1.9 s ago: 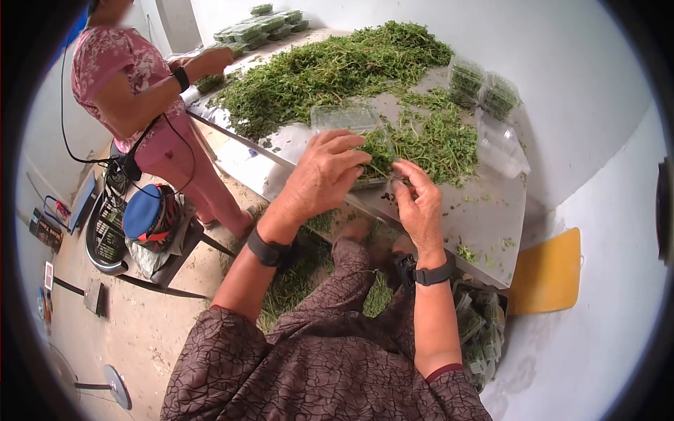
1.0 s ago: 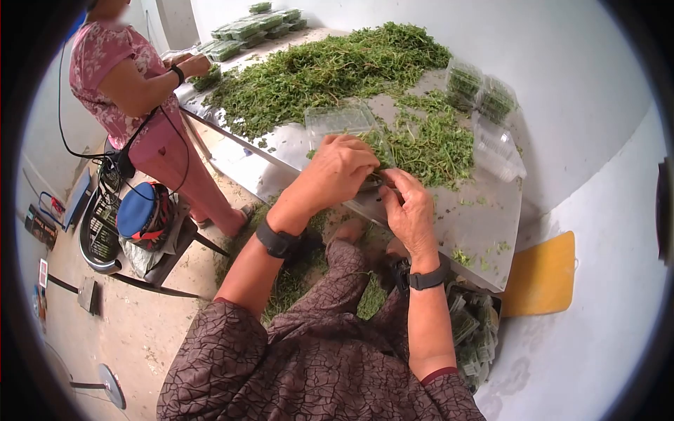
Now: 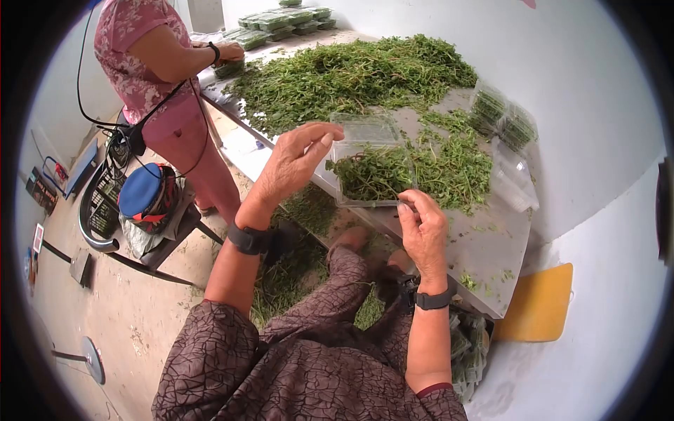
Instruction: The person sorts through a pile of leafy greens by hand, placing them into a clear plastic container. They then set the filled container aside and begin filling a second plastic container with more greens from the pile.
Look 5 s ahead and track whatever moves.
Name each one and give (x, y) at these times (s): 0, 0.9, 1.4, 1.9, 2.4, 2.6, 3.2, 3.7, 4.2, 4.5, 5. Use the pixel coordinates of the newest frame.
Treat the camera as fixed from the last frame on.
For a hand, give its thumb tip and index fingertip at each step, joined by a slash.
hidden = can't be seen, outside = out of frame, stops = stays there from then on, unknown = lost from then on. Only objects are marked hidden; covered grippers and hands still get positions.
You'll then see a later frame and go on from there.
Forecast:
left hand: (330, 137)/(339, 137) (346, 153)/(356, 151) (372, 163)/(387, 156) (366, 181)/(381, 183) (344, 183)/(351, 176) (342, 168)/(346, 165) (393, 182)/(401, 169) (365, 159)/(374, 144) (325, 181)/(334, 155) (326, 208)/(331, 177) (345, 201)/(351, 188)
right hand: (401, 205)/(404, 195) (404, 207)/(403, 198) (401, 210)/(402, 201) (401, 209)/(402, 202) (387, 209)/(398, 185) (390, 211)/(398, 193) (390, 212)/(400, 194) (390, 212)/(399, 188) (405, 203)/(413, 182) stops

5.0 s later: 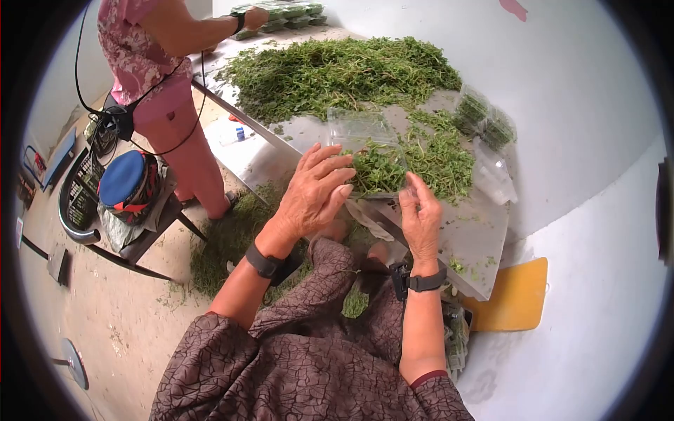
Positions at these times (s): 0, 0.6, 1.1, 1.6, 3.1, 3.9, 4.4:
left hand: (349, 187)/(353, 175) (383, 186)/(378, 160) (389, 188)/(387, 161) (389, 188)/(387, 166) (328, 121)/(333, 123) (326, 121)/(326, 127) (329, 123)/(327, 129)
right hand: (401, 190)/(409, 174) (407, 188)/(413, 173) (411, 165)/(413, 149) (450, 166)/(446, 159) (474, 176)/(473, 169) (453, 160)/(451, 162) (462, 157)/(456, 152)

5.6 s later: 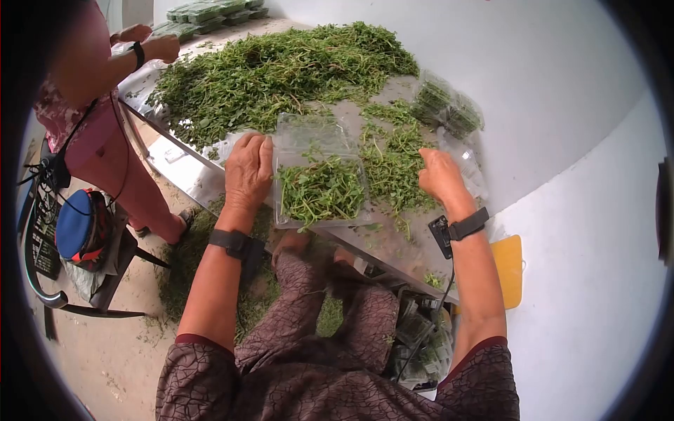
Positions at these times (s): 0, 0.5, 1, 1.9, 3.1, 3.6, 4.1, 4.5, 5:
small handful of leafy greens: hidden (414, 168) (397, 168) (322, 161) (319, 178) (319, 178) hidden hidden hidden
left hand: (267, 139)/(265, 143) (269, 140)/(266, 145) (268, 143)/(265, 145) (270, 145)/(265, 149) (269, 144)/(265, 148) (269, 144)/(265, 149) (269, 144)/(266, 148) (267, 143)/(266, 146) (312, 207)/(308, 176)
right hand: (424, 169)/(421, 158) (425, 162)/(422, 160) (397, 171)/(401, 154) (343, 149)/(336, 139) (338, 194)/(341, 168) (348, 190)/(354, 183) (312, 191)/(310, 170) (369, 192)/(369, 167) (379, 216)/(375, 200)

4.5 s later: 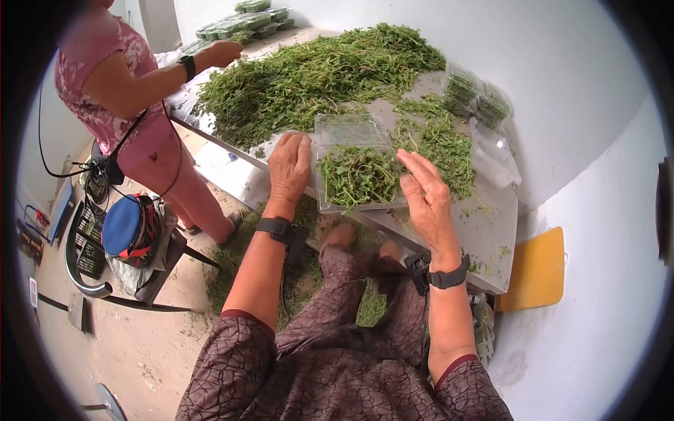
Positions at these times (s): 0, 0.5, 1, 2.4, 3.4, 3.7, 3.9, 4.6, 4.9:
left hand: (307, 140)/(307, 144) (349, 192)/(344, 165) (349, 192)/(360, 170) (368, 177)/(360, 174) (375, 163)/(368, 150) (384, 177)/(373, 172) (384, 179)/(375, 173) (394, 175)/(387, 161) (318, 136)/(337, 125)
right hand: (401, 177)/(400, 155) (413, 200)/(410, 187) (409, 202)/(407, 195) stops

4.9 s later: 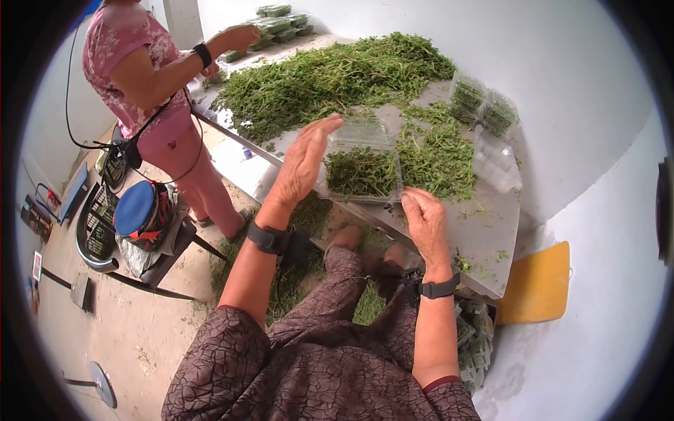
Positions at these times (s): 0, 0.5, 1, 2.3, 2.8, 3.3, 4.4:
clear plastic clamshell container: (360, 161) (360, 160) (362, 161) (364, 159) (362, 157) (360, 157) (348, 153)
left hand: (320, 129)/(340, 122) (304, 180)/(317, 170) (328, 188)/(333, 183) (330, 195)/(341, 180) (341, 202)/(342, 191) (301, 145)/(307, 139) (322, 150)/(325, 138)

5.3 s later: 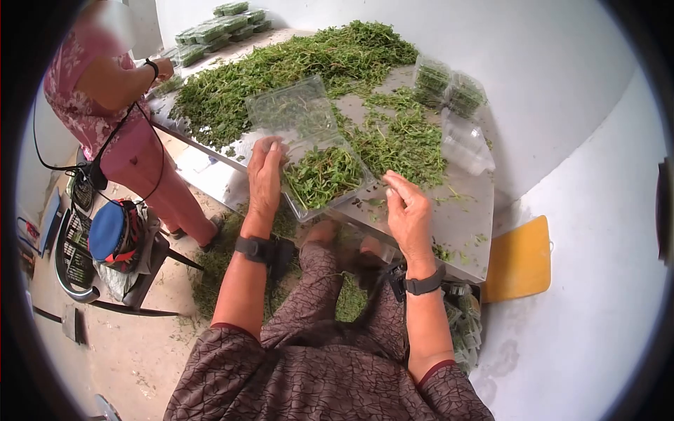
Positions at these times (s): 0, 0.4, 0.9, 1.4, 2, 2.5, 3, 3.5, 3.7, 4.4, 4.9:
right hand: (389, 191)/(387, 177) (413, 189)/(405, 184) (429, 164)/(426, 163) (399, 165)/(399, 160) (383, 149)/(387, 148) (379, 179)/(377, 164) (368, 199)/(370, 189) (366, 177)/(368, 175) (359, 180)/(360, 175) (420, 131)/(423, 123) (411, 131)/(417, 131)

